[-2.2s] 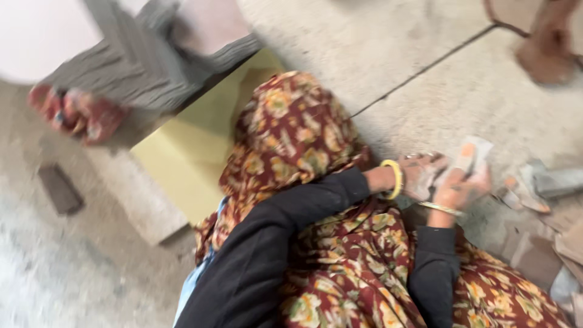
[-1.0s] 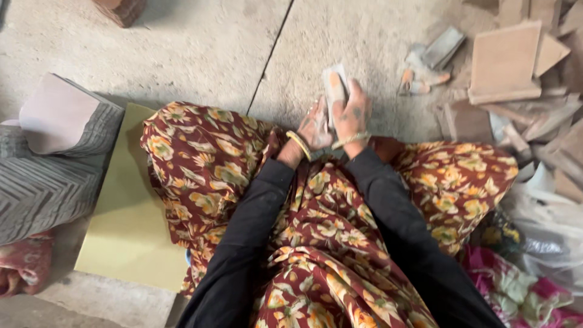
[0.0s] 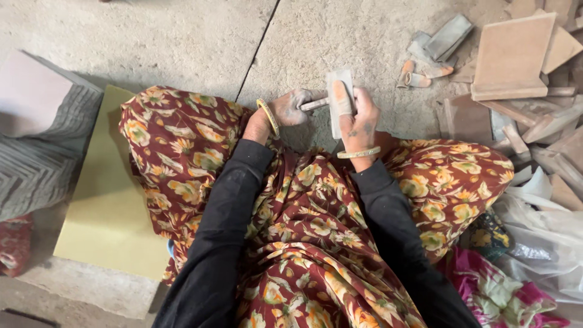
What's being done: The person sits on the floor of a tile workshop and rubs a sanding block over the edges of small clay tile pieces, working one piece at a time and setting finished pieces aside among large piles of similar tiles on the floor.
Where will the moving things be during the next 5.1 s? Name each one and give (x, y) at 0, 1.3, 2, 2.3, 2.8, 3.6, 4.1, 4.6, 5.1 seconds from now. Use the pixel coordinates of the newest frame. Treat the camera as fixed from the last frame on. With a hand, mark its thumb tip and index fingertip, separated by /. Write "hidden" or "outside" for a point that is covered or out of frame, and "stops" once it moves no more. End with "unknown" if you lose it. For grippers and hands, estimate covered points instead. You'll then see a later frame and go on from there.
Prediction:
grey sandpaper block: (340, 98) (336, 86) (325, 72) (317, 72) (306, 72) (321, 74) (337, 77) (335, 77) (345, 86)
small brown clay tile piece: (315, 105) (318, 110) (307, 105) (305, 107) (294, 107) (311, 109) (317, 110) (318, 109) (322, 107)
left hand: (311, 118)/(334, 94) (314, 124)/(330, 112) (316, 106)/(318, 90) (309, 115)/(309, 91) (306, 112)/(305, 91) (316, 117)/(318, 90) (312, 126)/(321, 89) (312, 126)/(324, 94) (315, 123)/(335, 99)
right hand: (347, 96)/(348, 97) (341, 96)/(345, 79) (329, 83)/(335, 72) (323, 72)/(324, 69) (313, 69)/(319, 64) (336, 80)/(340, 84) (345, 83)/(343, 82) (347, 73)/(348, 79) (352, 82)/(357, 85)

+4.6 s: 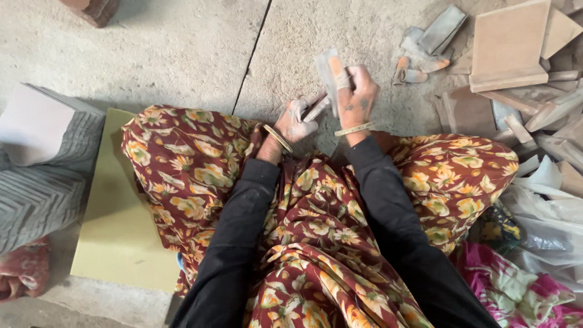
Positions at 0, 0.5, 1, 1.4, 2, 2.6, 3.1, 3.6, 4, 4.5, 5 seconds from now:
grey sandpaper block: (332, 76) (341, 84) (345, 83) (340, 82) (341, 74) (350, 89) (331, 88) (304, 91) (301, 71) (314, 95) (308, 85)
small brown clay tile piece: (317, 109) (321, 107) (322, 104) (322, 102) (324, 99) (323, 98) (321, 104) (316, 106) (312, 107) stops
left hand: (313, 127)/(323, 93) (315, 123)/(334, 98) (312, 123)/(336, 98) (313, 121)/(333, 100) (315, 119)/(329, 100) (323, 120)/(327, 78) (335, 118)/(313, 72) (322, 113)/(313, 81) (298, 79)/(322, 86) (318, 123)/(302, 96) (325, 113)/(324, 104)
right hand: (343, 71)/(344, 77) (348, 79)/(353, 82) (349, 78)/(358, 81) (340, 73)/(353, 79) (345, 64)/(351, 74) (357, 86)/(357, 85) (330, 85)/(339, 76) (310, 103)/(317, 73) (309, 65)/(308, 62) (320, 87)/(320, 80) (318, 94)/(318, 78)

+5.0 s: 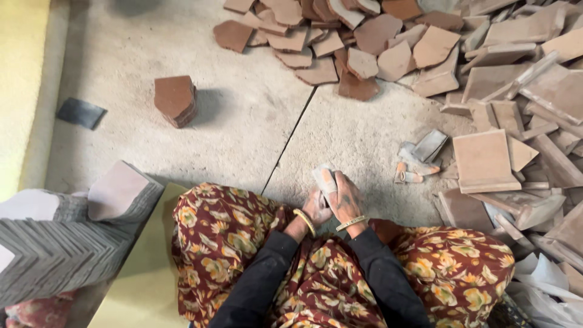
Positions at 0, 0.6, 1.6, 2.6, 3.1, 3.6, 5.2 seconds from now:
grey sandpaper block: (324, 180) (330, 184) (335, 184) (352, 189) (365, 185) (364, 183) (360, 194)
small brown clay tile piece: (324, 200) (332, 213) (330, 212) (336, 203) (353, 213) (351, 213) (360, 216)
left hand: (338, 205)/(337, 197) (336, 216)/(336, 203) (328, 223)/(327, 214) (341, 223)/(347, 200) (350, 224)/(359, 199) (347, 224)/(357, 197) (364, 227)/(368, 210)
right hand: (332, 188)/(333, 176) (336, 190)/(339, 175) (338, 182)/(340, 187) (348, 184)/(353, 191) (364, 190)/(364, 181) (360, 184)/(362, 183) (365, 191)/(364, 193)

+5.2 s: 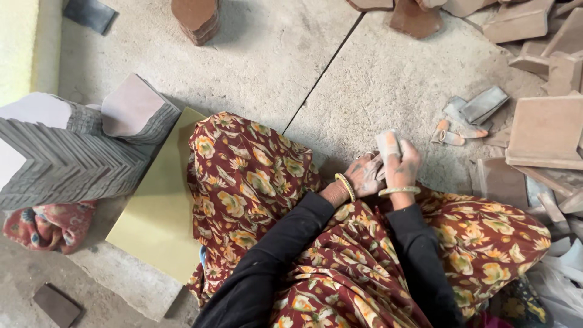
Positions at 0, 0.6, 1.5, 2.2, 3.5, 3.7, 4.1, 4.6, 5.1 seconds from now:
grey sandpaper block: (388, 149) (405, 144) (379, 146) (356, 146) (377, 152) (377, 155) (375, 150) (371, 150) (369, 140)
small brown clay tile piece: (381, 171) (383, 167) hidden (349, 166) (353, 150) (356, 153) stops
left hand: (383, 183)/(392, 166) (375, 183)/(389, 149) (373, 176)/(378, 149) (355, 171)/(357, 166) (352, 162)/(355, 149) (356, 163)/(355, 153) (348, 167)/(356, 153) (346, 164)/(352, 151) (352, 165)/(358, 154)
right hand: (394, 146)/(393, 148) (399, 139)/(398, 144) (380, 140)/(382, 143) (357, 133)/(361, 143) (382, 146)/(384, 151) (378, 152)/(380, 152) (376, 150)/(383, 144) (374, 148)/(382, 137) (373, 148)/(381, 133)

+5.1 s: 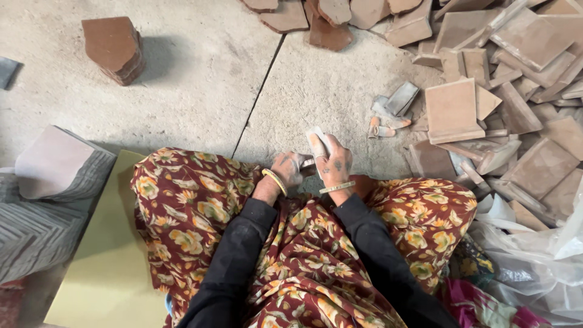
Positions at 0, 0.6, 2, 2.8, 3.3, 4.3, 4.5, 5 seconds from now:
grey sandpaper block: (316, 146) (317, 158) (330, 154) (322, 150) (349, 156) (323, 149) (321, 149) (317, 138)
small brown clay tile piece: (308, 164) (305, 164) (314, 160) (307, 155) (306, 151) (301, 155) (298, 148) (299, 146)
left hand: (307, 172)/(310, 161) (307, 171)/(309, 161) (311, 166)/(312, 157) (306, 163)/(307, 153) (307, 160)/(306, 146) (299, 162)/(300, 152) (304, 159)/(306, 148) (302, 154)/(305, 146)
right hand: (321, 152)/(325, 137) (319, 154)/(321, 146) (332, 157)/(337, 145) (322, 146)/(325, 135) (348, 156)/(347, 144) (326, 150)/(327, 135) (323, 152)/(329, 134) (319, 139)/(320, 123)

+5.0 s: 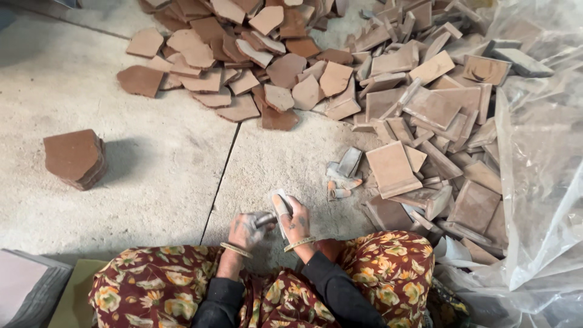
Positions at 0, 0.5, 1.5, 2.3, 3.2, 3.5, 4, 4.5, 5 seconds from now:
grey sandpaper block: (281, 210) (275, 200) (274, 199) (272, 200) (267, 201) (267, 209) (274, 203) (286, 206) (288, 216)
left hand: (270, 227)/(272, 219) (267, 232)/(267, 211) (273, 233)/(271, 214) (273, 231)/(274, 210) (269, 236)/(267, 206) (267, 235)/(267, 225) (271, 236)/(269, 223) (273, 230)/(270, 217) (269, 230)/(261, 225)
right hand: (284, 210)/(282, 196) (277, 202)/(276, 189) (278, 201)/(275, 197) (272, 195)/(274, 208) (267, 195)/(274, 202) (277, 212)/(276, 200) (279, 210)/(281, 199) (287, 201)/(288, 202) (290, 213)/(288, 207)

